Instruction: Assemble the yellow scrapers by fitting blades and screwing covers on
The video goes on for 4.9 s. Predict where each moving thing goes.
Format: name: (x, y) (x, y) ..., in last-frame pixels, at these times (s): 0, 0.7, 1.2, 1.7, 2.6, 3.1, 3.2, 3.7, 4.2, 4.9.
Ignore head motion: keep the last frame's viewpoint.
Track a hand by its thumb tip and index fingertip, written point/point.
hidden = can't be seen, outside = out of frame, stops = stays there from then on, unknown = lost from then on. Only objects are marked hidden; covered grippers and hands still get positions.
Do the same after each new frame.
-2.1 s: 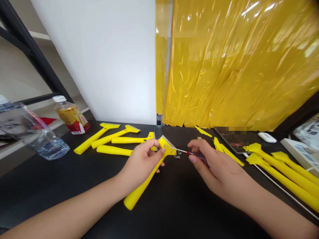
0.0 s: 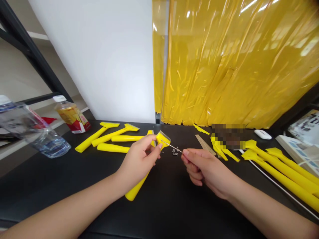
yellow scraper with blade: (147, 169) (120, 173) (114, 166) (117, 168) stops
small red-handled screwdriver: (182, 153) (233, 148) (242, 156) (255, 168) hidden hidden hidden (234, 147) (203, 139) (206, 139)
yellow scraper handle: (279, 177) (276, 173) (275, 171) (252, 184) (169, 210) (163, 202) (164, 196) (169, 195) (171, 187) (176, 185)
metal scraper blade: (204, 144) (204, 144) (204, 144) (204, 144) (204, 144) (204, 144) (204, 144) (204, 144) (200, 139) (199, 139)
left hand: (164, 146)/(162, 146) (143, 151)/(140, 149) (137, 154)/(137, 138) (150, 169)/(149, 144) (186, 159)/(180, 188) (179, 159)/(177, 173) (176, 157)/(176, 167) (177, 153)/(174, 160) (175, 148)/(178, 160) (179, 150)/(179, 161)
right hand: (183, 149)/(188, 165) (235, 153)/(233, 154) (272, 173)/(274, 176) (234, 178)/(230, 177) unknown

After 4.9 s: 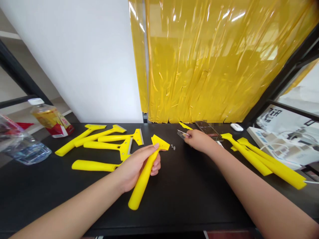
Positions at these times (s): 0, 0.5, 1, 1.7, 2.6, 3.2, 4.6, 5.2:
small red-handled screwdriver: (188, 135) (173, 140) (168, 145) (166, 147) (173, 144) (179, 139) (166, 144) (166, 147)
yellow scraper handle: (147, 170) (145, 177) (144, 177) (141, 179) stops
metal scraper blade: (182, 135) (167, 147) (163, 148) (164, 152) stops
left hand: (160, 145)/(160, 155) (164, 154)/(162, 158) (162, 148)/(162, 157) (164, 151)/(160, 159) (164, 148)/(161, 162) (163, 147)/(161, 162) (164, 151)/(164, 161) (163, 149)/(161, 162)
right hand: (185, 140)/(188, 141) (166, 149)/(173, 151) (162, 152)/(174, 153) (162, 154)/(167, 156) (166, 148)/(171, 154) (166, 147)/(164, 144) (163, 149)/(164, 152) (161, 152)/(165, 155)

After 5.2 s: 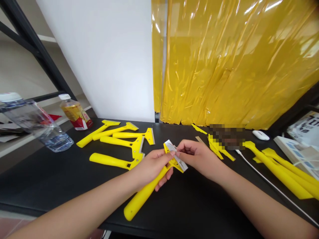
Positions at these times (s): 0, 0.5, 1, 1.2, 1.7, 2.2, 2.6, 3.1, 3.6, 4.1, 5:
small red-handled screwdriver: (179, 149) (198, 129) (196, 123) (196, 121) (180, 138) (177, 139) (179, 139) (177, 141) (182, 135) (184, 133) (193, 141)
yellow scraper handle: (154, 182) (153, 178) (152, 177) (152, 178) (151, 178) (151, 177) (152, 176) (152, 175) (149, 175) (161, 145) (151, 161)
metal scraper blade: (176, 155) (172, 149) (172, 150) (173, 151) (170, 152) (171, 151) (171, 152) (171, 145) (169, 139) (169, 136) (169, 132)
yellow plastic cover plate: (199, 129) (195, 127) (192, 126) (191, 126) (171, 148) (169, 149) (169, 148) (169, 149) (166, 145) (176, 142) (169, 137)
left hand: (177, 151)/(174, 165) (172, 145)/(167, 158) (172, 146)/(169, 159) (172, 148)/(171, 160) (169, 149)/(167, 165) (168, 143)/(169, 162) (167, 143)/(167, 160) (173, 152)/(168, 157) (171, 147)/(166, 156) (166, 146)/(168, 139) (167, 137)/(167, 145)
right hand: (174, 153)/(178, 157) (191, 130)/(190, 132) unknown

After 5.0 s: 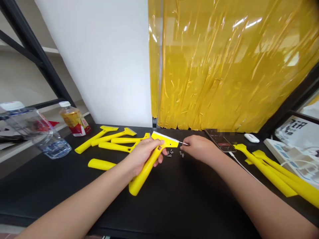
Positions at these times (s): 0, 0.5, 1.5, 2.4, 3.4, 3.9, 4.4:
small red-handled screwdriver: (188, 145) (183, 147) (184, 142) (191, 131) (185, 137) stops
yellow scraper handle: (149, 165) (151, 165) (151, 164) (146, 157) (147, 159) stops
metal scraper blade: (166, 136) (166, 138) (165, 135) (150, 127) (154, 130) stops
yellow plastic cover plate: (165, 141) (165, 142) (164, 139) (151, 131) (154, 133) stops
left hand: (164, 141)/(164, 149) (166, 142)/(165, 153) (165, 140)/(164, 150) (155, 131)/(153, 142) (157, 133)/(155, 143) stops
right hand: (182, 147)/(185, 149) (179, 151)/(182, 151) (177, 132)/(187, 149) (186, 134)/(189, 131) (182, 132)/(184, 137) (181, 132)/(185, 137) (183, 130)/(186, 134)

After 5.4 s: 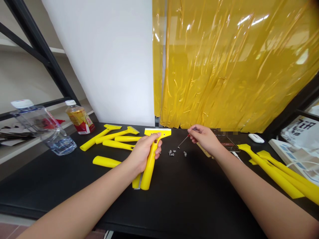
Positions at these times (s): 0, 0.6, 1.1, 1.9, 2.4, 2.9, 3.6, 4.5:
small red-handled screwdriver: (189, 134) (189, 135) (190, 133) (188, 131) (187, 131) (187, 131) (188, 130) (183, 137)
yellow scraper handle: (151, 158) (151, 158) (151, 161) (152, 168) stops
yellow plastic cover plate: (158, 133) (158, 133) (158, 135) (165, 142) (165, 141) (164, 141) (163, 141) (161, 139)
small silver screw: (178, 147) (179, 147) (178, 145) (170, 142) (170, 141) (169, 141) stops
left hand: (162, 134)/(158, 140) (162, 134)/(158, 140) (163, 136)/(160, 142) (167, 143)/(165, 147) (167, 143)/(165, 146) (167, 142)/(164, 146) (166, 142)/(163, 145) (167, 141)/(162, 153)
right hand: (186, 130)/(189, 133) (186, 131)/(190, 133) (187, 128)/(191, 131) (189, 125)/(190, 128) (188, 125)/(190, 129) (187, 126)/(189, 129) (189, 125)/(190, 128) (183, 140)/(182, 137)

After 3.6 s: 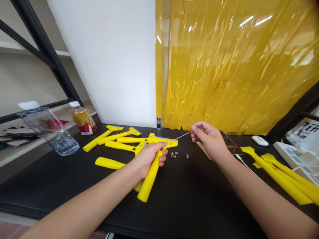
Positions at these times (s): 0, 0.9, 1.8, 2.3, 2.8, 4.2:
small red-handled screwdriver: (191, 131) (186, 138) (187, 140) (185, 139) (185, 139) (186, 142)
left hand: (169, 143)/(165, 147) (169, 142)/(164, 154) (167, 141)/(162, 153) stops
right hand: (191, 127)/(192, 129) (186, 141)/(185, 139) (186, 140)/(190, 141) (184, 142)/(187, 142) (187, 141)/(186, 138) (183, 143)/(187, 144)

